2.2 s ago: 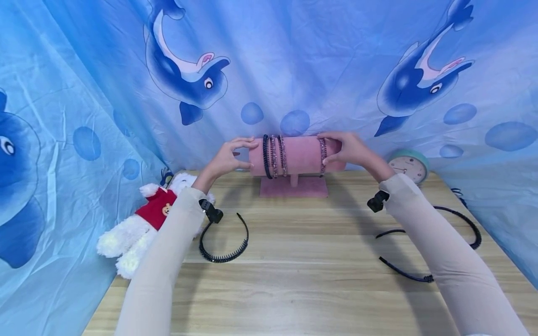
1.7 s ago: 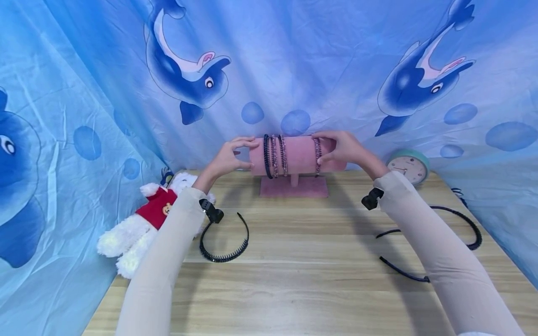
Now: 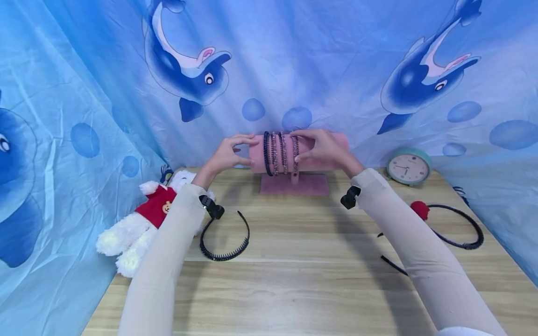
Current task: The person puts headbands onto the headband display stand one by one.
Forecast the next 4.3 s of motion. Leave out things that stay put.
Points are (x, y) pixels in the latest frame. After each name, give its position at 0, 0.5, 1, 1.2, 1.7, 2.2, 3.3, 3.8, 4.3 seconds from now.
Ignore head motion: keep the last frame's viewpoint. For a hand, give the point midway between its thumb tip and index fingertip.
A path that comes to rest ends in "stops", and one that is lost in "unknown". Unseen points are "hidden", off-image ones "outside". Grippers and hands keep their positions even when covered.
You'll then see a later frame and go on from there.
black toothed headband with sparkles: (224, 258) (224, 258) (224, 258) (224, 258) (224, 258) (224, 258) (242, 263) (254, 260) (264, 251)
right hand: (290, 147) (284, 146) (280, 152) (277, 166) (249, 227) (239, 247) (258, 254) (273, 246) (281, 239)

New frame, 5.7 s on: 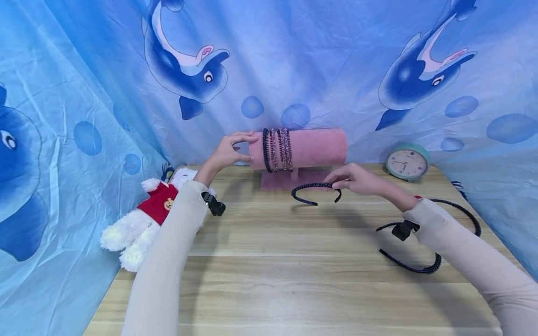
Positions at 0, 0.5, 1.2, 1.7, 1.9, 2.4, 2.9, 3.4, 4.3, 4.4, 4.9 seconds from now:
black toothed headband with sparkles: (315, 185) (345, 171) (374, 151) (369, 132) (365, 130) (358, 130) (351, 133) (345, 140) (345, 143) stops
right hand: (325, 185) (356, 174) (387, 156) (381, 145) (375, 143) (362, 141) (353, 142) (346, 147) (344, 147) (345, 146) (340, 135)

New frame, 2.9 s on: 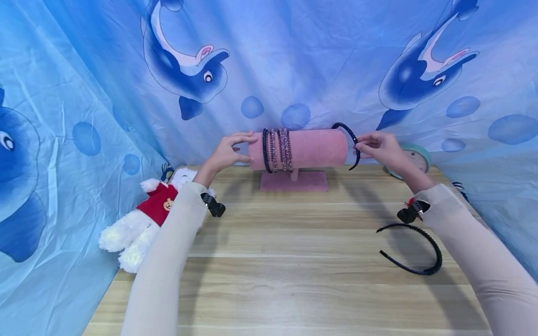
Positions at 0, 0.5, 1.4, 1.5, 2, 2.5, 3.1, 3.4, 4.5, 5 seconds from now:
black toothed headband with sparkles: (351, 133) (345, 140) (345, 144) (345, 144) (344, 145) (343, 146) (337, 147) (332, 147) (307, 149) (300, 149)
right hand: (354, 143) (347, 148) (345, 148) (345, 147) (341, 135) (339, 136) (333, 138) (327, 138) (302, 141) (296, 142)

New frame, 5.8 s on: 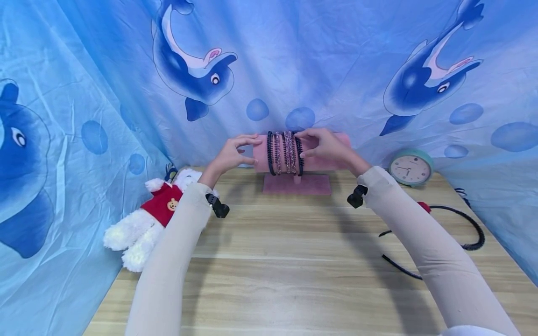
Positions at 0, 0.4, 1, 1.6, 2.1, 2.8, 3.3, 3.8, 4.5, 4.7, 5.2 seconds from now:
black toothed headband: (415, 276) (415, 276) (415, 276) (415, 276) (415, 276) (434, 263) (422, 254) (421, 253) (398, 235) (392, 229) (390, 209)
right hand: (295, 146) (300, 148) (336, 172) (379, 214) (397, 226) (401, 231) (392, 228) (401, 230) (380, 210) (379, 206) (383, 192)

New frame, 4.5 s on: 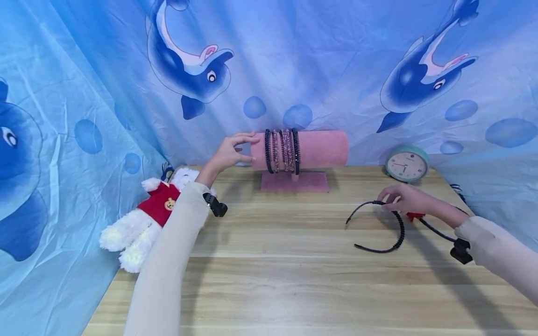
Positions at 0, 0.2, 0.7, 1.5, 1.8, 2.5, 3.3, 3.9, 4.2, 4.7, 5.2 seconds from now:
black toothed headband: (402, 231) (397, 225) (393, 207) (387, 170) (379, 162) (356, 149) (348, 150) (345, 149) (345, 148) (343, 149) (336, 149)
right hand: (378, 207) (377, 203) (381, 189) (377, 155) (370, 145) (351, 134) (344, 134) (341, 138) (340, 143) (338, 143) (330, 142)

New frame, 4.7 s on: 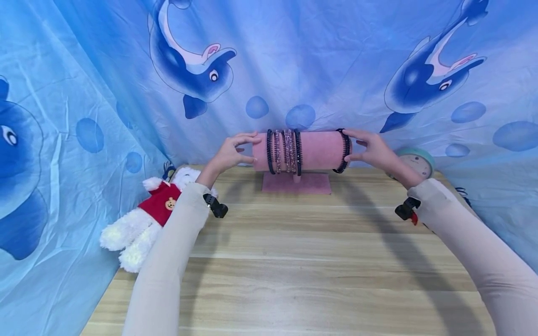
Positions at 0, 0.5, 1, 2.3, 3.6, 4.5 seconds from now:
black toothed headband: (346, 150) (339, 150) (331, 151) (315, 150) (309, 150) (309, 151)
right hand: (341, 144) (333, 142) (325, 141) (308, 141) (302, 142) (373, 166)

